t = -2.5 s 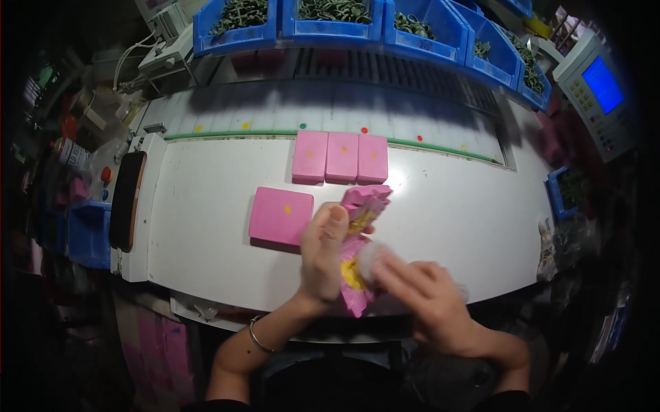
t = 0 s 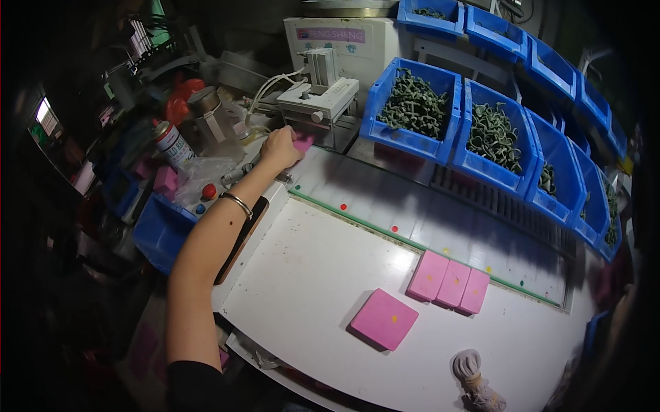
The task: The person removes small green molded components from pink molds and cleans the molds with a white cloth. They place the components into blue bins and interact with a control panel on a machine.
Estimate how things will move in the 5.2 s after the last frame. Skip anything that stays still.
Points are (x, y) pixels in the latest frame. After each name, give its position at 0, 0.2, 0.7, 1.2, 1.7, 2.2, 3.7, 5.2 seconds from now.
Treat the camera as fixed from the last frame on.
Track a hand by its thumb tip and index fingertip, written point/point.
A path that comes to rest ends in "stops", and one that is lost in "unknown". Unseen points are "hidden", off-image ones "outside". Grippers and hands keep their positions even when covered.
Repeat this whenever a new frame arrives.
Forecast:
square pink rubber mold with handwriting: (384, 319) (384, 319) (384, 319) (384, 319) (384, 319) (384, 319) (384, 310) (426, 365)
stack of pink rubber molds: (397, 158) (397, 158) (405, 177) (414, 202) (424, 232) (173, 334) (194, 357) hidden
left hand: (302, 154)/(291, 138) (323, 167)/(314, 145) (416, 172)/(414, 141) (437, 176)/(445, 144) (425, 264)/(432, 207) (180, 365)/(141, 326) (149, 351)/(141, 333) (419, 357)/(421, 349)

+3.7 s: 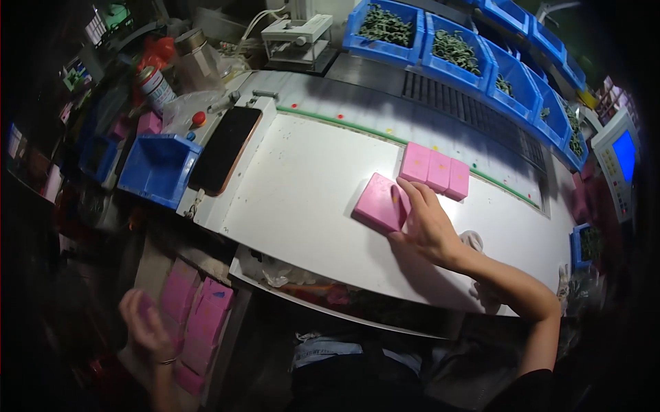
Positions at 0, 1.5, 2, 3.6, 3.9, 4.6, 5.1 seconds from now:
square pink rubber mold with handwriting: (383, 203) (435, 245) (439, 247) (432, 218) stops
small pink and yellow mold insert: hidden (432, 245) (441, 252) (446, 258) (441, 262) (428, 265) (426, 278)
small green molded component: hidden hidden hidden (456, 258) (451, 261) (435, 259) (427, 272)
left hand: (150, 308)/(138, 291) (427, 237)/(426, 232) (432, 229)/(429, 233) (449, 266)/(452, 247) (449, 269)/(450, 254) (437, 266)/(438, 249) (417, 282)/(425, 262)
right hand: (395, 236)/(402, 181) (435, 260)/(442, 233) (441, 258)/(457, 251) (466, 256)/(473, 244) (462, 255)/(464, 250) (430, 277)/(432, 271) (428, 275)/(436, 265)

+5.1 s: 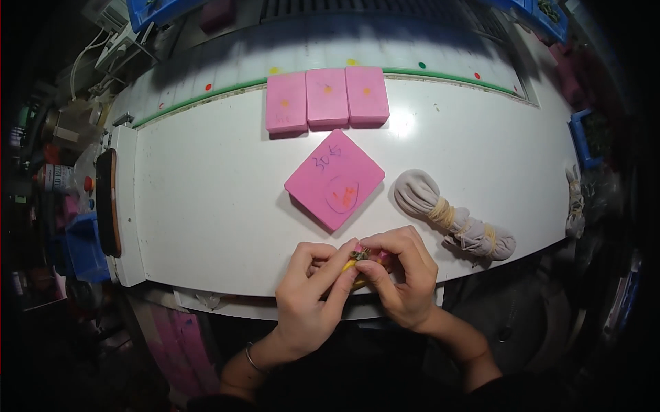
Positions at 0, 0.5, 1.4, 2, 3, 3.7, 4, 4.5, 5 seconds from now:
small pink and yellow mold insert: (360, 264) (364, 277) (359, 279) (354, 272) (333, 282) (333, 280) (335, 278) (340, 270) (333, 282)
small green molded component: (360, 254) (368, 254) (370, 257) (372, 246) (359, 248) (360, 249) (356, 261) stops
left hand: (351, 270)/(352, 241) (354, 261)/(355, 240) (351, 289)/(343, 274) (360, 275)/(357, 259) (337, 257)/(337, 253) (347, 259)/(344, 251) (348, 251)/(344, 254) (343, 239)/(344, 243) (344, 264)/(365, 253)
right hand: (363, 257)/(370, 242) (367, 276)/(378, 246) (379, 272)/(385, 258) (373, 264)/(385, 254) (356, 269)/(358, 258) (361, 279)/(357, 260) (364, 279)/(360, 260) (361, 278)/(359, 261) (360, 280)/(352, 266)

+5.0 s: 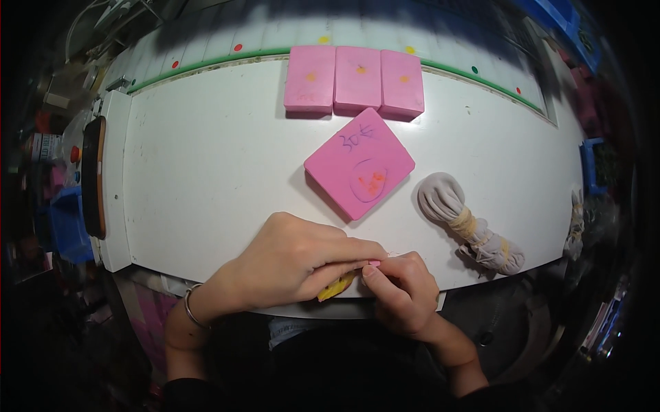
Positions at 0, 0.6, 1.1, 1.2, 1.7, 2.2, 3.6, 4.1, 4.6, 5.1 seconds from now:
small pink and yellow mold insert: (341, 281) (331, 279) (325, 281) (324, 280) (326, 281) (329, 276) (334, 239) (313, 234) stops
small green molded component: (364, 260) (360, 259) (358, 257) (356, 256) (357, 266) (358, 256) (434, 270) (450, 297) (446, 304) (445, 301)
left hand: (356, 264)/(381, 254) (348, 254)/(357, 246) (335, 262)/(348, 251) (334, 262)/(346, 249) (347, 262)/(354, 245) (332, 258)/(341, 241) (338, 240)/(340, 209) (441, 332)/(458, 294) (443, 335)/(452, 317) (435, 326)/(460, 292)
right hand: (368, 279)/(364, 265) (368, 276)/(371, 259) (361, 277)/(368, 261) (358, 276)/(366, 260) (354, 269)/(363, 258) (364, 264)/(371, 254) (443, 281)/(463, 256) (453, 301)/(473, 274) (451, 308)/(467, 281) (441, 306)/(467, 277)

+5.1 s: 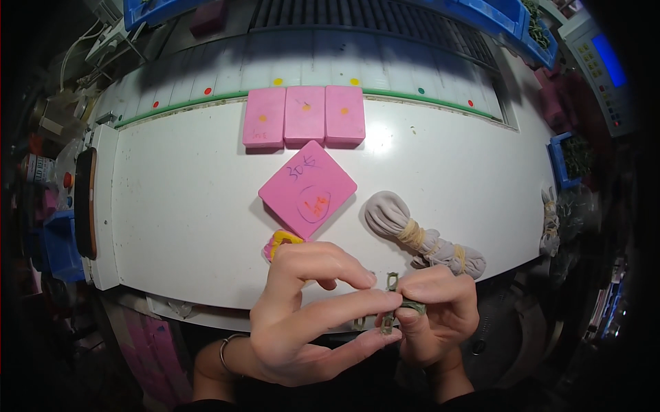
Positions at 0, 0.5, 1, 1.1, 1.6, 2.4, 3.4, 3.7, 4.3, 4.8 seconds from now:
white cloth bundle tied with rubber bands: (423, 238) (423, 238) (423, 238) (423, 238) (423, 238) (423, 238) (412, 226) (407, 243) (394, 250) (407, 179)
square pink rubber mold with handwriting: (307, 190) (307, 190) (307, 190) (307, 190) (307, 190) (309, 190) (331, 205) (333, 200) stops
small green molded component: (391, 306) (388, 307) (393, 295) (392, 295) (375, 291) hidden hidden hidden hidden hidden
left hand: (386, 330)/(395, 294) (379, 313)/(370, 262) (378, 313)/(367, 262) (379, 312)/(365, 262) (368, 305)/(355, 264) (295, 207)/(276, 163) (336, 256)/(319, 168) (344, 255)/(321, 159) (342, 260)/(318, 161) (353, 249)/(317, 149)
right hand: (392, 312)/(411, 282) (390, 319)/(421, 305) (386, 310)/(411, 278) (387, 310)/(409, 279) (390, 303)/(393, 277) (576, 167)/(574, 162) (434, 251)/(409, 197) (411, 258)/(378, 217) (385, 274)/(346, 235) (395, 204)/(357, 168)

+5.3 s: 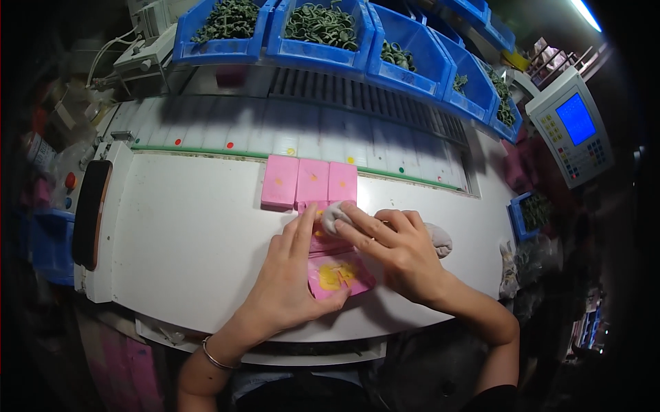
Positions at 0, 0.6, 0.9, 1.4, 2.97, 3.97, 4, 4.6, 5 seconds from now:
white cloth bundle tied with rubber bands: (387, 230) (396, 229) (414, 269) (417, 267) (424, 267) (442, 264) stops
square pink rubber mold with handwriting: (333, 253) (330, 250) (330, 251) (296, 256) (321, 272) (336, 285) (336, 285) (336, 295) (338, 306)
small pink and yellow mold insert: (300, 303) (300, 303) (300, 303) (300, 303) (300, 303) (331, 268) (332, 267) (332, 284) (333, 297)
left hand: (342, 289)/(313, 206) (342, 281)/(318, 215) (333, 265)/(317, 218) (284, 271)/(277, 228) (323, 312)/(305, 247) (337, 326)/(318, 238) (337, 326)/(318, 238) (322, 289)/(315, 264) (324, 298)/(315, 274)
right hand: (366, 255)/(344, 225) (388, 254)/(372, 219) (382, 297)/(375, 277) (388, 289)/(382, 265) (419, 290)/(403, 263) (355, 271)/(356, 258) (350, 268)/(350, 252) (338, 287)/(349, 257) (343, 304)/(350, 275)

